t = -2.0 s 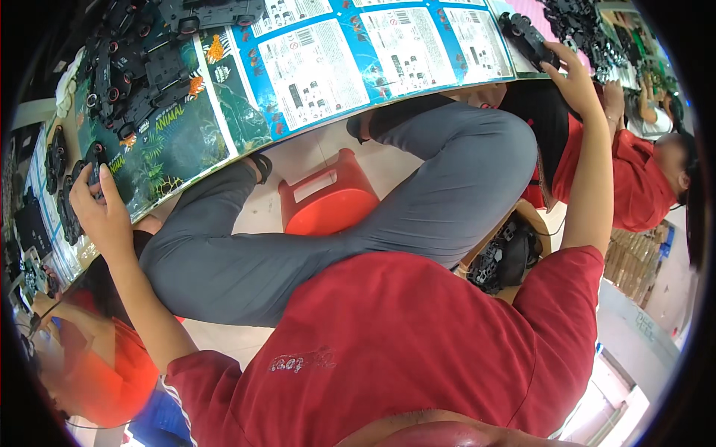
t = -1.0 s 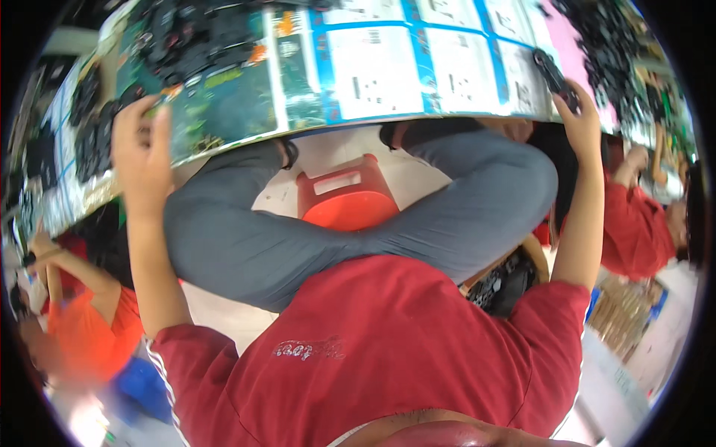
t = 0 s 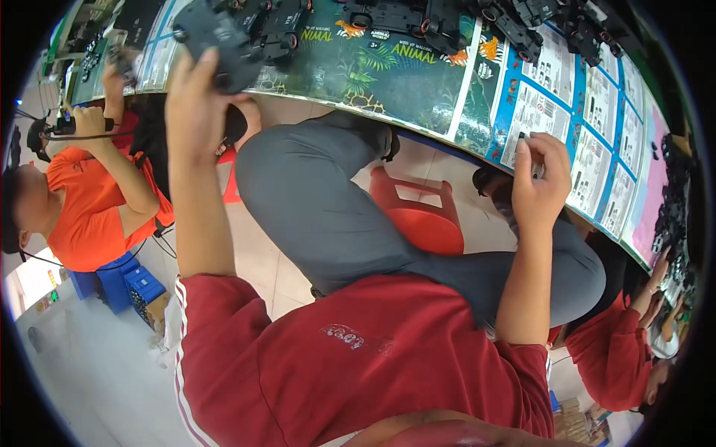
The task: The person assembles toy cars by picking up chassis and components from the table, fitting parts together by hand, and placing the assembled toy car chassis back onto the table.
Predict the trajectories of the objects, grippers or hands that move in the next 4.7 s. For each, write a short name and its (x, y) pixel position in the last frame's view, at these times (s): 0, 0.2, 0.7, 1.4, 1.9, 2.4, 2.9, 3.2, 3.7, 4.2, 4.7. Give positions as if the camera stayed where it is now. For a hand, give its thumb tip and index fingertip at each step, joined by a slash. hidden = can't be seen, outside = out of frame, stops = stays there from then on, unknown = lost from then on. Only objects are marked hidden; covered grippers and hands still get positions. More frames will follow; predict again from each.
black toy car: (284, 28) (284, 28) (284, 28) (227, 39) (214, 37) (182, 37) (199, 25) stops
black toy car: (218, 45) (165, 58) (191, 43) (167, 59) (163, 44) (137, 54) (154, 42) stops
black toy car: (237, 27) (237, 27) (237, 27) (237, 27) (189, 41) (163, 42) (181, 31) stops
black toy car: (207, 30) (207, 30) (207, 30) (207, 30) (174, 44) (149, 48) (166, 37) stops
black toy car chassis: (512, 27) (512, 27) (512, 27) (512, 27) (512, 27) (512, 27) (512, 27) (512, 27) (516, 42) (516, 45) (530, 90)
left hand: (208, 49)/(223, 40) (156, 61)/(164, 57) (181, 33)/(185, 34) (143, 66)/(151, 62) (148, 49)/(146, 58) (128, 67)/(124, 70) (210, 77)/(189, 69) (292, 38)/(299, 23) (438, 120)/(451, 115) (457, 115)/(468, 110) (457, 112)/(467, 109)
right hand: (523, 145)/(531, 144) (519, 144)/(526, 141) (397, 106)/(403, 82) (228, 46)/(249, 17) (207, 60)/(225, 28) (200, 65)/(207, 33) (351, 130)/(345, 104) (483, 63)/(493, 54) (529, 58)/(547, 31) (512, 65)/(537, 30) (534, 117)/(546, 80)

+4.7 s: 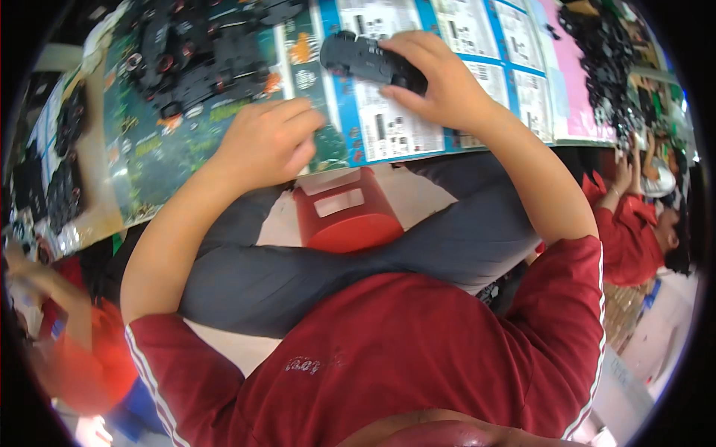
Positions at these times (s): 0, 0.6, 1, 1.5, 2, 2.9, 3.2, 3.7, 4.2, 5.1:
black toy car chassis: (373, 64) (414, 66) (412, 68) (407, 64) (408, 66) (413, 66) (413, 64) (414, 60) (419, 64) (410, 63)
left hand: (309, 134)/(316, 125) (302, 126)/(311, 120) (300, 126)/(307, 121) (301, 123)/(307, 119) (302, 124)/(308, 120) (306, 123)/(315, 114) (319, 136)/(341, 112) (321, 133)/(351, 108) (340, 141)/(359, 118) (315, 140)/(338, 117)
right hand: (396, 86)/(388, 40) (423, 91)/(418, 49) (420, 93)/(414, 50) (418, 92)/(413, 49) (418, 94)/(413, 51) (424, 93)/(418, 50) (425, 90)/(419, 49) (429, 83)/(425, 43) (443, 89)/(435, 47) (419, 90)/(421, 49)

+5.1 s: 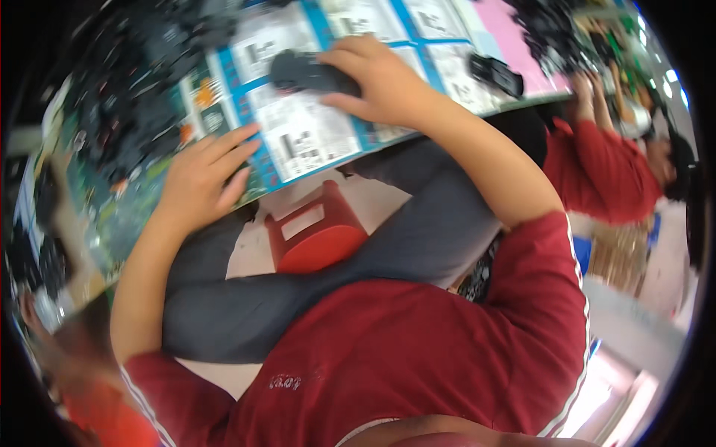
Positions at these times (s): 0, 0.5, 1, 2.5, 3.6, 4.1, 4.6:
black toy car chassis: (315, 75) (395, 56) (506, 75) (227, 162) (104, 238) (81, 239) (67, 241)
black toy car body shell: (496, 75) (496, 75) (507, 82) (207, 193) (106, 243) (85, 240) (70, 242)
left hand: (245, 173)/(259, 147) (246, 167)/(261, 141) (243, 167)/(258, 142) (250, 172)/(276, 154) (100, 237)/(99, 215) (80, 246)/(74, 252) (83, 245)/(66, 262)
right hand: (335, 97)/(326, 57) (415, 79)/(405, 45) (522, 94)/(523, 66) (275, 187)/(268, 138) (320, 152)/(314, 129) (308, 158)/(301, 140) (304, 162)/(298, 144)

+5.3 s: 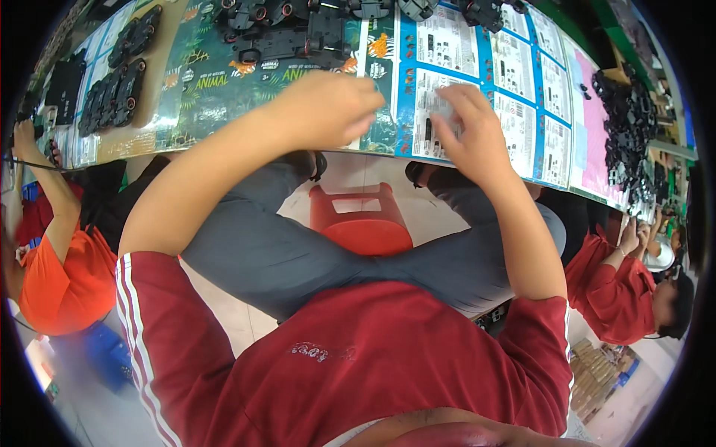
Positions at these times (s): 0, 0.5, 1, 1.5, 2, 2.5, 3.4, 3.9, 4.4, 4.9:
black toy car chassis: (416, 7) (413, 8) (436, 34) (497, 105) (585, 155) (583, 153) (404, 103) (187, 85) (153, 86) (145, 89)
black toy car body shell: hidden hidden (585, 144) (585, 144) (582, 160) (580, 157) (398, 115) (187, 93) (155, 91) (147, 93)
left hand: (366, 118)/(369, 105) (381, 122)/(384, 111) (380, 124)/(383, 113) (372, 118)/(378, 109) (370, 113)/(376, 104) (372, 113)/(377, 104) (428, 115)/(434, 124) (181, 76)/(188, 69) (149, 103)/(137, 108) (178, 92)/(164, 79)
right hand: (439, 116)/(442, 93) outside (430, 48)/(447, 32) (504, 137)/(520, 109) (588, 174)/(600, 162) (586, 172)/(598, 161) (418, 147)/(446, 103) (466, 118)/(468, 115) (449, 123)/(452, 119) (440, 124)/(446, 119)

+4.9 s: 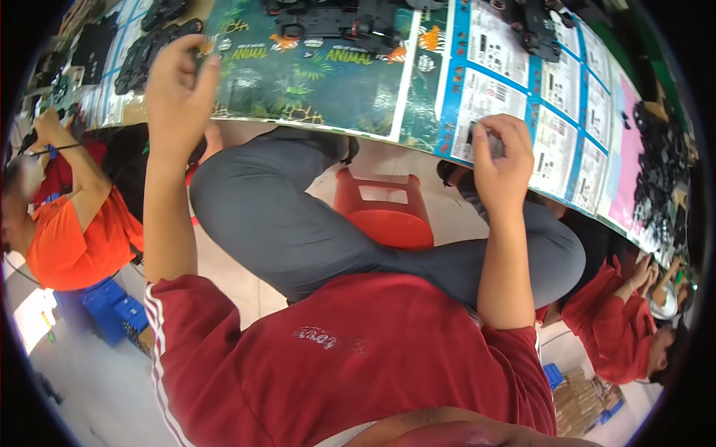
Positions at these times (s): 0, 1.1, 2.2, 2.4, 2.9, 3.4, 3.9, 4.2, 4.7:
black toy car chassis: (538, 30) (561, 94) (546, 94) (546, 95) (548, 95) (547, 95) (547, 96) (549, 102) (557, 98)
left hand: (213, 62)/(200, 47) (419, 140)/(432, 132) (444, 152)/(450, 138) (445, 152)/(452, 137) (446, 149)/(452, 136) (446, 149)/(451, 135) (446, 148)/(452, 134) (447, 150)/(452, 136) (428, 132)/(437, 127)
right hand: (482, 129)/(488, 125) (570, 110)/(585, 94) (550, 108)/(561, 85) stops

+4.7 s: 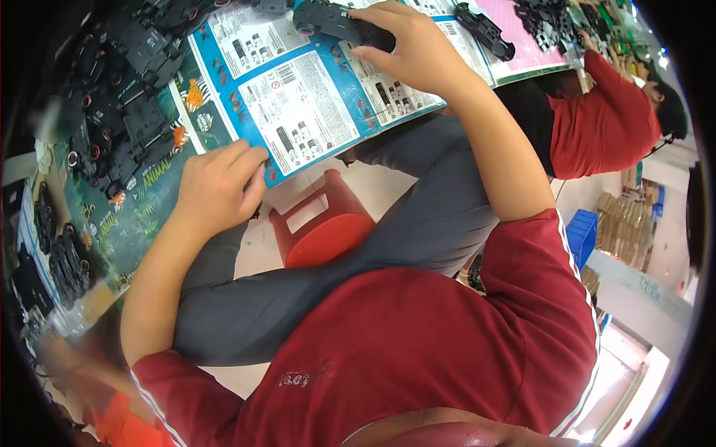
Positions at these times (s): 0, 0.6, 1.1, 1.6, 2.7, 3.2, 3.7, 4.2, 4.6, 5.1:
black toy car chassis: (343, 26) (491, 30) (488, 27) (465, 25) (89, 285) (59, 324) (61, 293) (59, 319) stops
black toy car body shell: (484, 31) (489, 36) (488, 33) (469, 29) (96, 280) (62, 326) (63, 295) (61, 321) stops
left hand: (261, 170)/(262, 161) (261, 169)/(262, 161) (266, 171)/(266, 156) (283, 163)/(281, 147) (94, 272)/(89, 253) (61, 322)/(61, 320) (61, 297)/(62, 292) (54, 240)/(43, 231) (237, 172)/(237, 156) (268, 170)/(264, 154)
right hand: (364, 51)/(359, 14) (504, 48)/(511, 26) (498, 42)/(502, 23) (476, 40)/(483, 18) (324, 98)/(330, 98) (315, 103)/(322, 101) (311, 104)/(320, 104) (310, 107)/(319, 105) (286, 84)/(292, 71) outside

